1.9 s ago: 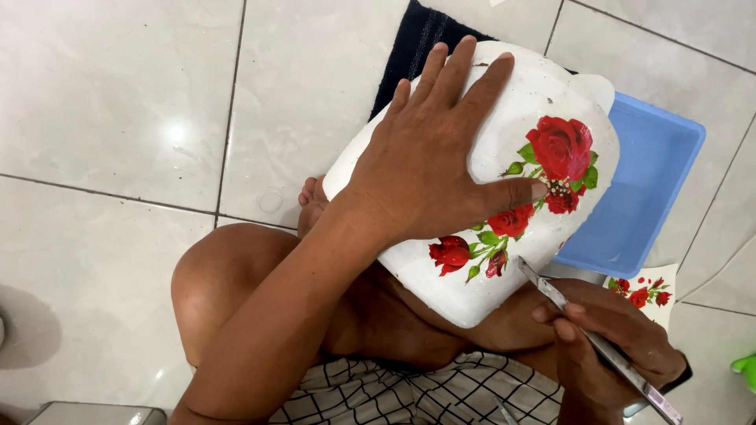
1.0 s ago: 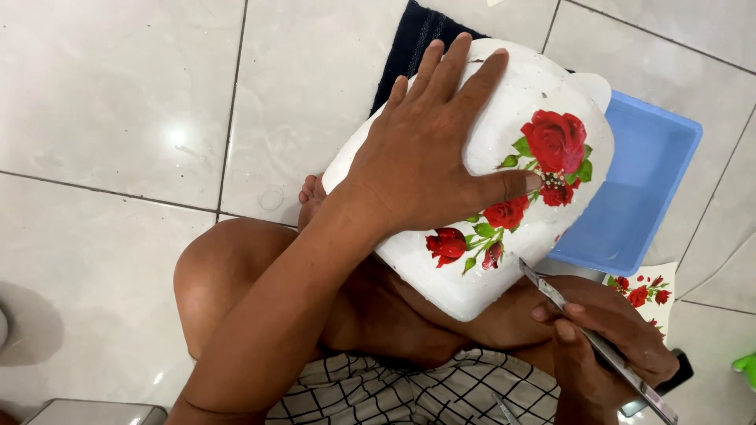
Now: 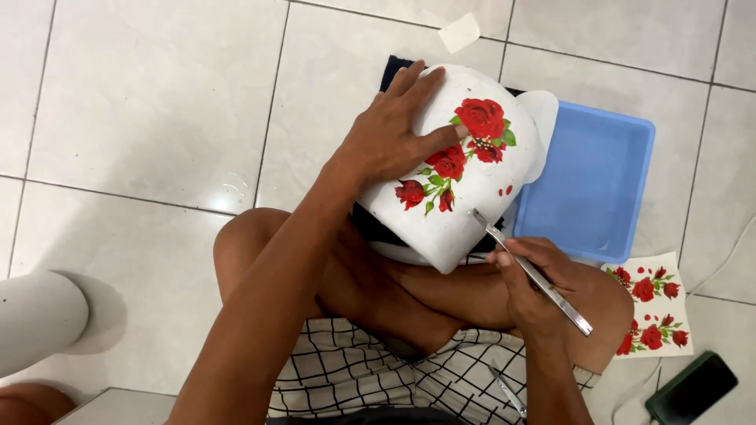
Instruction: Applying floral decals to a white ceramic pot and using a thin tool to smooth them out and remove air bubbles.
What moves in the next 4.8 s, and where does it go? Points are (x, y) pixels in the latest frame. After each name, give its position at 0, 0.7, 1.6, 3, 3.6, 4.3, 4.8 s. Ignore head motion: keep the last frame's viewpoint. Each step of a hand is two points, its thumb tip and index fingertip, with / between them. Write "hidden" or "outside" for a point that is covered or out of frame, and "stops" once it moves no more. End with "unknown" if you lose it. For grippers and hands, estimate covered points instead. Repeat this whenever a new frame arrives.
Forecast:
white ceramic pot with rose decals: (449, 165) (443, 163) (426, 146) (431, 93) (431, 93) (427, 175) (422, 175)
thin metal craft knife: (532, 272) (522, 300) (592, 268) hidden (498, 236) (557, 283) (597, 321)
left hand: (461, 134)/(437, 74) (451, 110)/(436, 61) (480, 226)/(474, 224) outside outside (370, 187)/(415, 174) (325, 167)/(372, 155)
right hand: (499, 256)/(508, 245) (489, 282)/(498, 272) (569, 245)/(576, 240) unknown

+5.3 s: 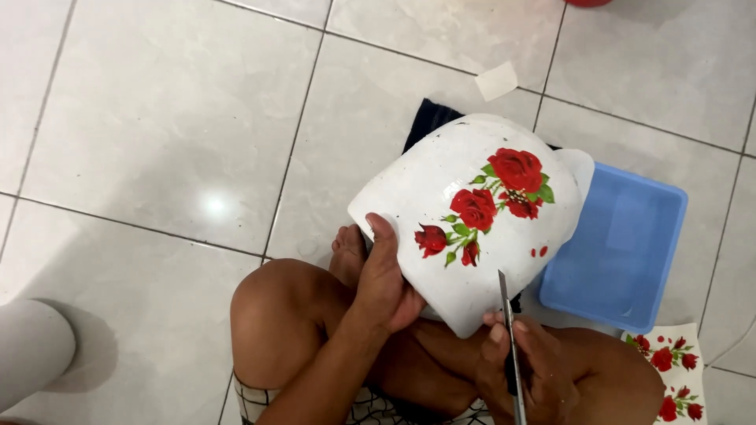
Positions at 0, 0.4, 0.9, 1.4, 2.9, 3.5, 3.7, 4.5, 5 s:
white ceramic pot with rose decals: (469, 221) (467, 209) (466, 204) (465, 205) (463, 204) (464, 205) (459, 205) (446, 216) (450, 210)
thin metal craft knife: (512, 348) (485, 323) (484, 317) (484, 317) (497, 332) (508, 339) (501, 339) (496, 349) (500, 346)
left hand: (372, 216)/(432, 201) (368, 217)/(429, 198) (364, 216)/(423, 198) (363, 214)/(421, 194) (362, 217)/(419, 196) (367, 217)/(420, 197) (360, 217)/(414, 198) (360, 218)/(408, 192) (357, 217)/(401, 196)
right hand: (499, 335)/(525, 327) (473, 322)/(492, 306) (475, 315)/(491, 302) (473, 314)/(487, 297) (482, 320)/(501, 305) (496, 319)/(508, 315) (484, 320)/(495, 316) stops

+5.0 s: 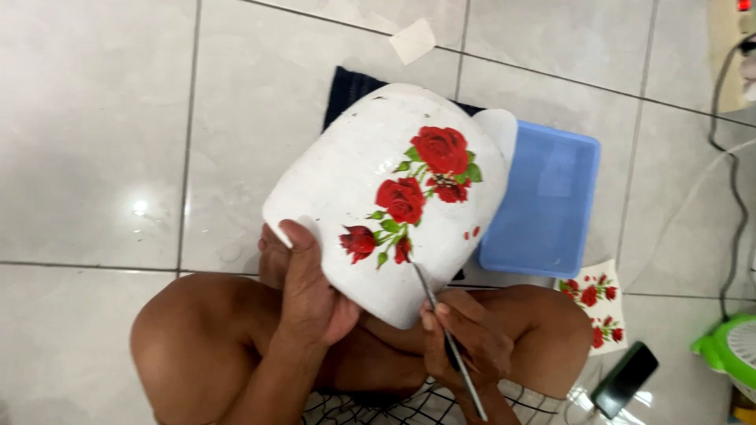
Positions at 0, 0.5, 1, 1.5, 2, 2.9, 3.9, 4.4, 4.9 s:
thin metal craft knife: (450, 341) (450, 335) (448, 336) (466, 331) (444, 326) (443, 324) (447, 326) (474, 322) (491, 307)
left hand: (285, 225)/(335, 193) (288, 221)/(358, 191) (280, 221)/(352, 186) stops
right hand: (429, 312)/(442, 309) (433, 311)/(448, 306) (433, 319)/(443, 312) (449, 318)/(467, 307) (434, 309)/(445, 305) (434, 304)/(446, 301) (437, 308)/(447, 303) (449, 298)/(456, 289) (464, 298)/(470, 283)

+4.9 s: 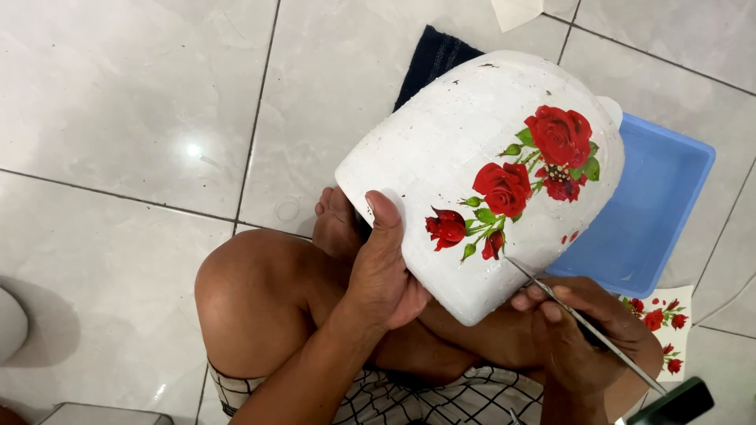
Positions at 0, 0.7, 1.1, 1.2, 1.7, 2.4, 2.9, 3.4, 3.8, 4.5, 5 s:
thin metal craft knife: (585, 325) (579, 333) (580, 336) (580, 338) (580, 344) (576, 342) (575, 341) (592, 320) (594, 291) (593, 288) (592, 284)
right hand: (551, 310)/(561, 295) (534, 306)/(553, 293) (535, 313)/(553, 301) (536, 315)/(553, 303) (541, 322)/(558, 309) (537, 321)/(556, 308) (537, 320)/(553, 309) (564, 310)/(572, 291) (575, 296)/(578, 275) (569, 291)/(571, 271) (573, 291)/(579, 274)

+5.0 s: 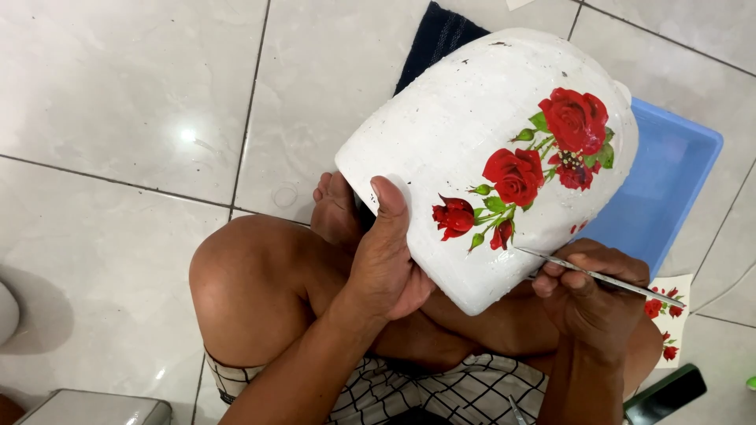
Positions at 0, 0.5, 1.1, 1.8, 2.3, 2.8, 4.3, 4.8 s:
thin metal craft knife: (600, 276) (603, 291) (600, 296) (564, 338) (565, 336) (567, 334) (593, 319) (613, 280)
right hand: (580, 283)/(587, 265) (576, 293)/(583, 276) (573, 300)/(582, 280) (541, 307)/(557, 304) unknown

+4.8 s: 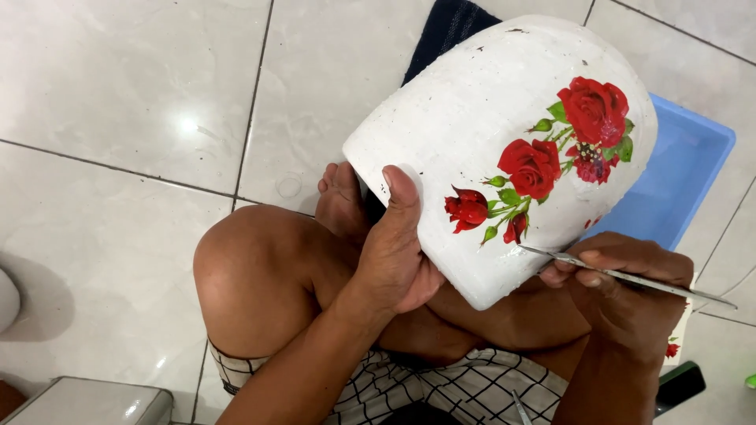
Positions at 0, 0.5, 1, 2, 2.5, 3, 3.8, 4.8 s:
white ceramic pot with rose decals: (502, 157) (503, 155) (504, 156) (499, 166) (534, 162) (561, 166) (574, 136) (577, 132)
thin metal craft knife: (627, 277) (636, 260) (642, 244) (659, 304) (650, 328) (645, 301) (576, 302) (585, 300)
left hand: (388, 173)/(454, 146) (391, 174)/(459, 147) (394, 172)/(461, 149) (386, 173)/(448, 132) (440, 238)/(515, 192) (570, 61)/outside outside outside
right hand: (582, 281)/(590, 257) (594, 273)/(596, 247) (607, 262)/(604, 241) (638, 280)/(641, 263) (657, 291)/(665, 274) (644, 259)/(652, 245) (563, 299)/(600, 293) (579, 284)/(602, 288)

